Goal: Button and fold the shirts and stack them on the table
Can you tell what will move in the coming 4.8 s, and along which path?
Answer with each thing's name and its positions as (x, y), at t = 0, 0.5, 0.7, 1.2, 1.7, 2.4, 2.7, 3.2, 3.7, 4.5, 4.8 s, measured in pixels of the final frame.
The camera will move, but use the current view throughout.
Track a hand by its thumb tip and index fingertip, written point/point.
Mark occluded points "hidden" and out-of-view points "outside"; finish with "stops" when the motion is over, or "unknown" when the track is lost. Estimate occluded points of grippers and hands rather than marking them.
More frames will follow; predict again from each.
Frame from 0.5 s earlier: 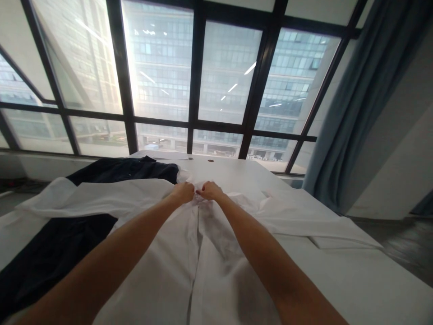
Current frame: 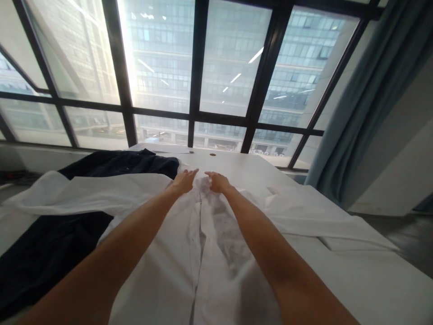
white long-sleeved button-up shirt: (201, 244) (199, 257) (199, 261) (198, 262) (199, 264) (199, 261) (201, 261) (199, 268) stops
left hand: (190, 183)/(199, 171) (191, 185)/(186, 189) (190, 191)/(186, 180) (181, 188)/(182, 181) (185, 190)/(187, 186) (185, 196)/(186, 171) (192, 197)/(188, 176) (191, 201)/(191, 174) (192, 197)/(188, 169) (186, 192)/(202, 181) (189, 181)/(192, 184)
right hand: (212, 186)/(205, 174) (217, 186)/(221, 186) (218, 192)/(217, 189) (220, 191)/(218, 190) (230, 194)/(232, 187) (230, 194)/(231, 186) (232, 196)/(231, 178) (230, 194)/(229, 180) (231, 187)/(229, 178) (209, 204)/(202, 200) (207, 205)/(202, 202)

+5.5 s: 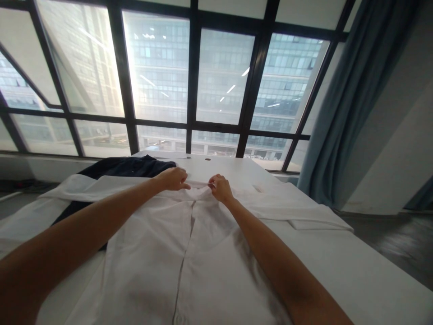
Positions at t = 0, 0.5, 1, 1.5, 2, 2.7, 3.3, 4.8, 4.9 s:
white long-sleeved button-up shirt: (189, 244) (190, 241) (190, 242) (190, 240) (191, 230) (191, 228) (178, 274) (189, 249) (189, 247)
left hand: (188, 188)/(182, 185) (178, 177)/(183, 177) (194, 185)/(196, 184) (199, 188)/(199, 186) (186, 184)/(188, 176) (188, 184)/(188, 179) (170, 244)/(170, 237) (198, 199)/(192, 209) (198, 198)/(193, 208)
right hand: (211, 184)/(209, 184) (218, 188)/(209, 179) (215, 191)/(205, 181) (219, 183)/(214, 181) (220, 183)/(213, 175) (199, 190)/(202, 186) (191, 222)/(196, 216) (199, 202)/(197, 205) (198, 201)/(197, 204)

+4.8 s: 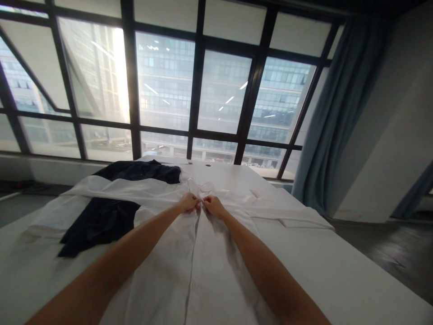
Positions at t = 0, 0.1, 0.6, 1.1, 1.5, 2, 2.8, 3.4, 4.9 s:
white long-sleeved button-up shirt: (196, 242) (196, 240) (196, 242) (195, 243) (196, 243) (197, 243) (196, 242) (196, 243) (196, 231)
right hand: (204, 201)/(202, 204) (203, 201)/(202, 203) (200, 202)/(198, 201) (200, 204)/(197, 202) (202, 204)/(199, 203) (203, 203)/(200, 200) (201, 201)/(200, 202) (199, 202)/(199, 204) (217, 199)/(220, 194)

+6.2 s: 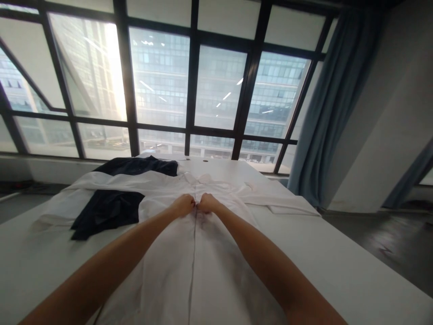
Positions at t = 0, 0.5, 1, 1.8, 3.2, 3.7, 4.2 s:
white long-sleeved button-up shirt: (194, 238) (196, 230) (196, 232) (195, 233) (195, 234) (198, 231) (197, 216)
right hand: (197, 208)/(200, 209) (201, 202)/(200, 207) (200, 202)/(200, 204) (201, 203)/(199, 204) (200, 202)/(199, 206) (203, 210)/(207, 198) (212, 194)/(220, 185)

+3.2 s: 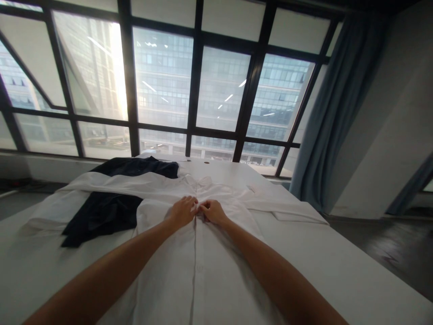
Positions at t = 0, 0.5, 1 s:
white long-sleeved button-up shirt: (196, 241) (199, 238) (198, 221)
left hand: (199, 207)/(199, 206) (202, 221)/(201, 210) (192, 192)/(189, 185)
right hand: (201, 206)/(200, 210) (204, 215)/(208, 202) (213, 198)/(222, 188)

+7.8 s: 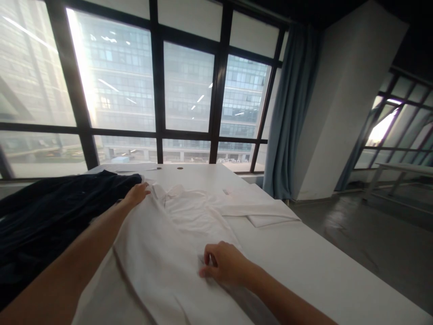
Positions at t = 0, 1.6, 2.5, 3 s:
white long-sleeved button-up shirt: (181, 253) (182, 258) (143, 320) outside
left hand: (151, 191)/(150, 187) (150, 225)/(153, 215) (96, 324)/(83, 315) outside
right hand: (202, 278)/(206, 267) (276, 193)/(276, 192) (184, 264)/(175, 239) (196, 260)/(194, 252)

